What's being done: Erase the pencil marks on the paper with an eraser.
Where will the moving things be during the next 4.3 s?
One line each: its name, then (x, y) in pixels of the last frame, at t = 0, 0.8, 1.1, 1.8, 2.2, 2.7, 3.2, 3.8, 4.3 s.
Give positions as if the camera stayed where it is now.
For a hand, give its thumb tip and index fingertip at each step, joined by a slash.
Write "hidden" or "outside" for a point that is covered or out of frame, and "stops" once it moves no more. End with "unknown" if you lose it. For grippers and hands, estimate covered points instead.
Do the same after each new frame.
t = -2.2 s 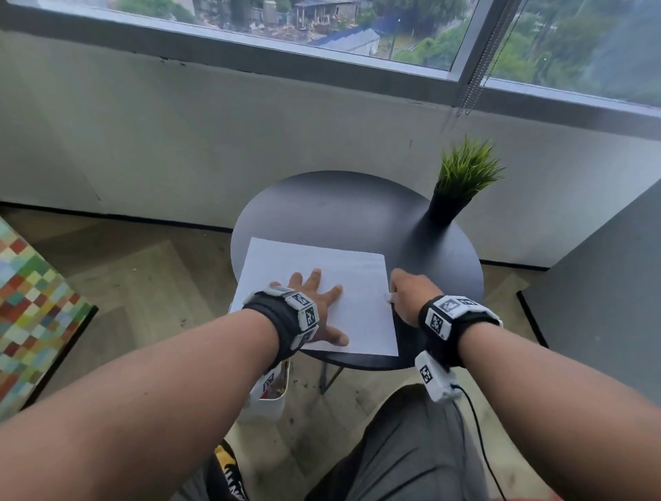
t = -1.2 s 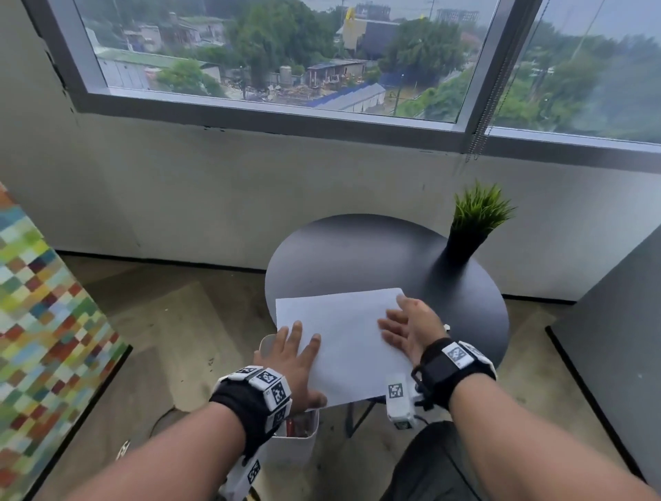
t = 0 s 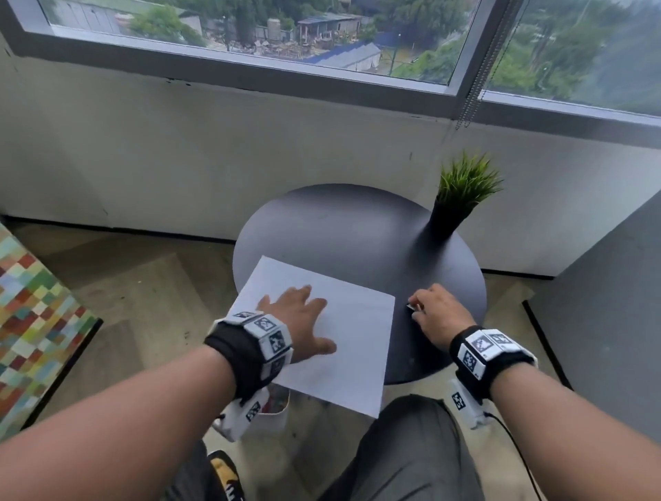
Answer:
white sheet of paper: (318, 333) (305, 306) (304, 303) (310, 308) (309, 309) (309, 308) (307, 309) (321, 322) (323, 329)
small white eraser: (411, 307) hidden hidden (383, 298) (379, 306) (373, 316) hidden hidden (372, 327)
left hand: (335, 343)/(325, 296) (347, 371)/(359, 297) (346, 370)/(362, 299) (344, 371)/(366, 300) (353, 364)/(366, 296) (355, 369)/(367, 294) (362, 363)/(361, 295) (351, 364)/(357, 299) (360, 362)/(357, 297)
right hand: (416, 313)/(410, 305) (368, 335)/(365, 332) (371, 317)/(372, 316) (383, 298)/(385, 298) (367, 334)/(362, 333) (375, 317)/(376, 313) (372, 342)/(371, 339) (363, 348)/(364, 345) (373, 327)/(379, 324)

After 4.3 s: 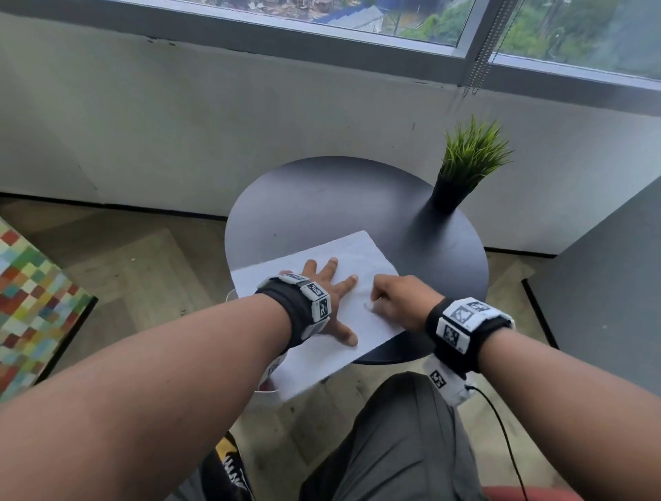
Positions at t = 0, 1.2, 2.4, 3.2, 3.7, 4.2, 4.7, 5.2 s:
white sheet of paper: (318, 308) (344, 305) (343, 306) (352, 282) (353, 282) (351, 284) (365, 319) (369, 314)
small white eraser: (369, 306) (350, 332) (369, 285) (369, 291) (365, 294) (360, 298) (361, 286) hidden
left hand: (356, 341)/(355, 274) (340, 350)/(344, 269) (342, 349)/(340, 268) (353, 351)/(349, 276) (354, 352)/(348, 277) (352, 353)/(346, 278) (333, 345)/(314, 273) (333, 349)/(317, 273)
right hand: (371, 305)/(376, 302) (353, 325)/(354, 320) (369, 286)/(376, 284) (373, 287)/(381, 285) (360, 337)/(360, 336) (361, 298)/(364, 295) (364, 282)/(369, 282) (324, 311)/(325, 307)

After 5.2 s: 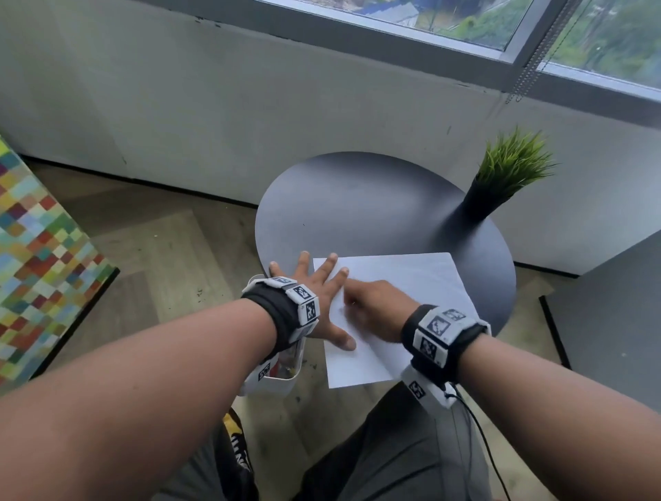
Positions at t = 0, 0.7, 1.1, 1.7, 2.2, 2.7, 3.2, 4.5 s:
white sheet of paper: (395, 314) (399, 305) (399, 306) (393, 306) (395, 305) (392, 305) (394, 306) (397, 287)
small white eraser: hidden hidden hidden (381, 267) (389, 275) (397, 283) (394, 288) hidden
left hand: (357, 345)/(344, 268) (366, 340)/(346, 261) (365, 341)/(358, 268) (364, 342)/(354, 264) (365, 341)/(355, 264) (366, 341)/(354, 264) (367, 341)/(355, 263) (345, 328)/(353, 264)
right hand: (350, 307)/(351, 303) (365, 321)/(368, 320) (366, 326)/(368, 324) (384, 266)/(389, 266) (365, 309)/(365, 308) (399, 284)/(405, 285) (398, 289)/(405, 289) (378, 271)/(382, 271)

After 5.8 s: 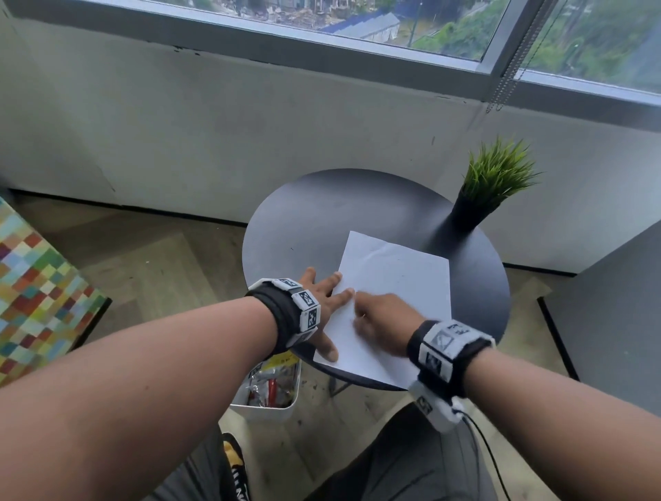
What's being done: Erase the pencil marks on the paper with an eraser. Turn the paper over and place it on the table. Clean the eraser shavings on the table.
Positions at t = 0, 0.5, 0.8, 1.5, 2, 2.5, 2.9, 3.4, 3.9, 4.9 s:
white sheet of paper: (388, 308) (382, 322) (352, 332) (349, 348) (379, 225) (356, 265) (390, 225) (394, 182) (367, 203) (367, 202)
left hand: (333, 357)/(351, 289) (323, 365)/(333, 302) (303, 330)/(291, 319) (308, 312)/(314, 314) (312, 230)/(320, 230) (295, 256)/(296, 258) (332, 304)/(321, 206) (326, 233)/(349, 200) (311, 223)/(324, 208) (350, 314)/(346, 267)
right hand: (359, 319)/(362, 316) (448, 304)/(455, 305) (402, 359)/(402, 332) (390, 366)/(396, 328) (461, 232)/(453, 239) (442, 255)/(440, 273) (436, 239)/(441, 240) (423, 231)/(426, 230) (373, 269)/(390, 255) (444, 305)/(447, 298)

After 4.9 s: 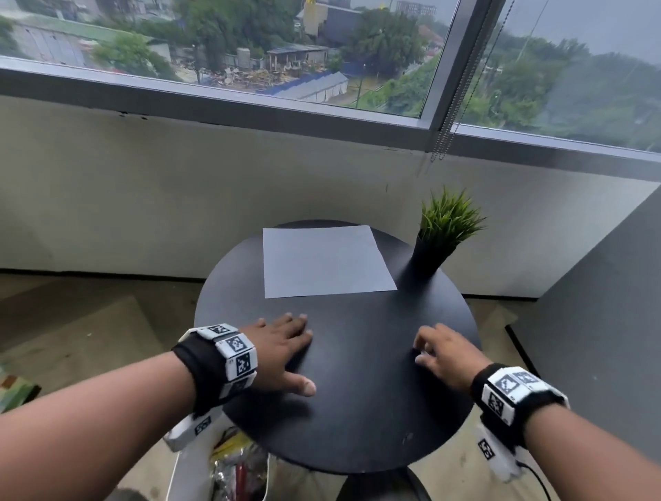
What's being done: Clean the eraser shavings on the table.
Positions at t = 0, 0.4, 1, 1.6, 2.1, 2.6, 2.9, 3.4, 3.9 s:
white sheet of paper: (325, 260) (331, 263) (318, 251) stops
small white eraser: (419, 357) (424, 348) (431, 335) stops
white trash bin: (221, 465) (221, 465) (221, 465) (221, 465) (221, 465) (221, 465) (230, 469) (234, 464) (233, 464)
left hand: (317, 389)/(310, 329) (324, 369)/(304, 314) (290, 309)/(275, 285) (303, 377)/(306, 365) (281, 374)/(272, 336) (192, 382)/(179, 374) (219, 481)/(198, 475) (210, 463)/(206, 453) (204, 461)/(196, 444)
right hand: (416, 361)/(418, 352) (365, 332)/(369, 302) (343, 350)/(357, 314) (326, 350)/(318, 345) (345, 351)/(357, 320) (362, 409)/(390, 371) (325, 432)/(350, 372) (284, 429)/(308, 373) (316, 392)/(340, 353)

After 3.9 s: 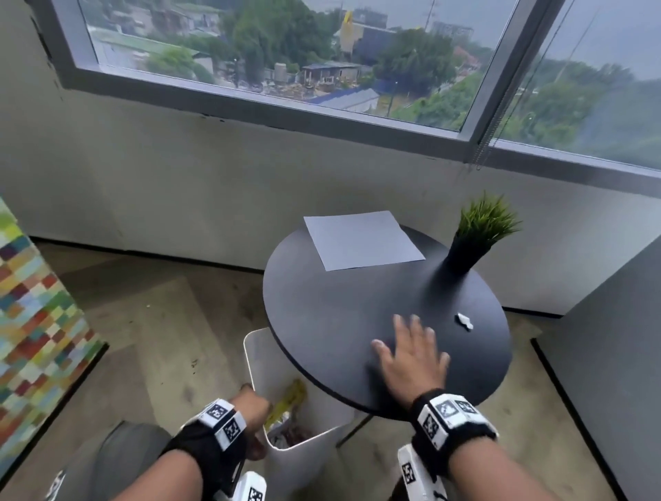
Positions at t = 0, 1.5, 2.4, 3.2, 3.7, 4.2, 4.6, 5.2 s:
white trash bin: (293, 403) (286, 400) (297, 402) (278, 407) (275, 426) (277, 413) (293, 400) (295, 390)
left hand: (262, 406)/(253, 394) (262, 408)/(262, 378) (269, 410)/(264, 382) (276, 410)/(269, 379) (277, 414)/(271, 389) (278, 415)/(268, 390) (277, 410)/(264, 370) (280, 398)/(263, 366)
right hand: (369, 347)/(387, 321) (332, 327)/(339, 297) (369, 307)/(390, 283) (276, 395)/(294, 348) (246, 388)/(264, 343) (272, 406)/(269, 357) (405, 290)/(426, 271) (348, 344)/(356, 311)

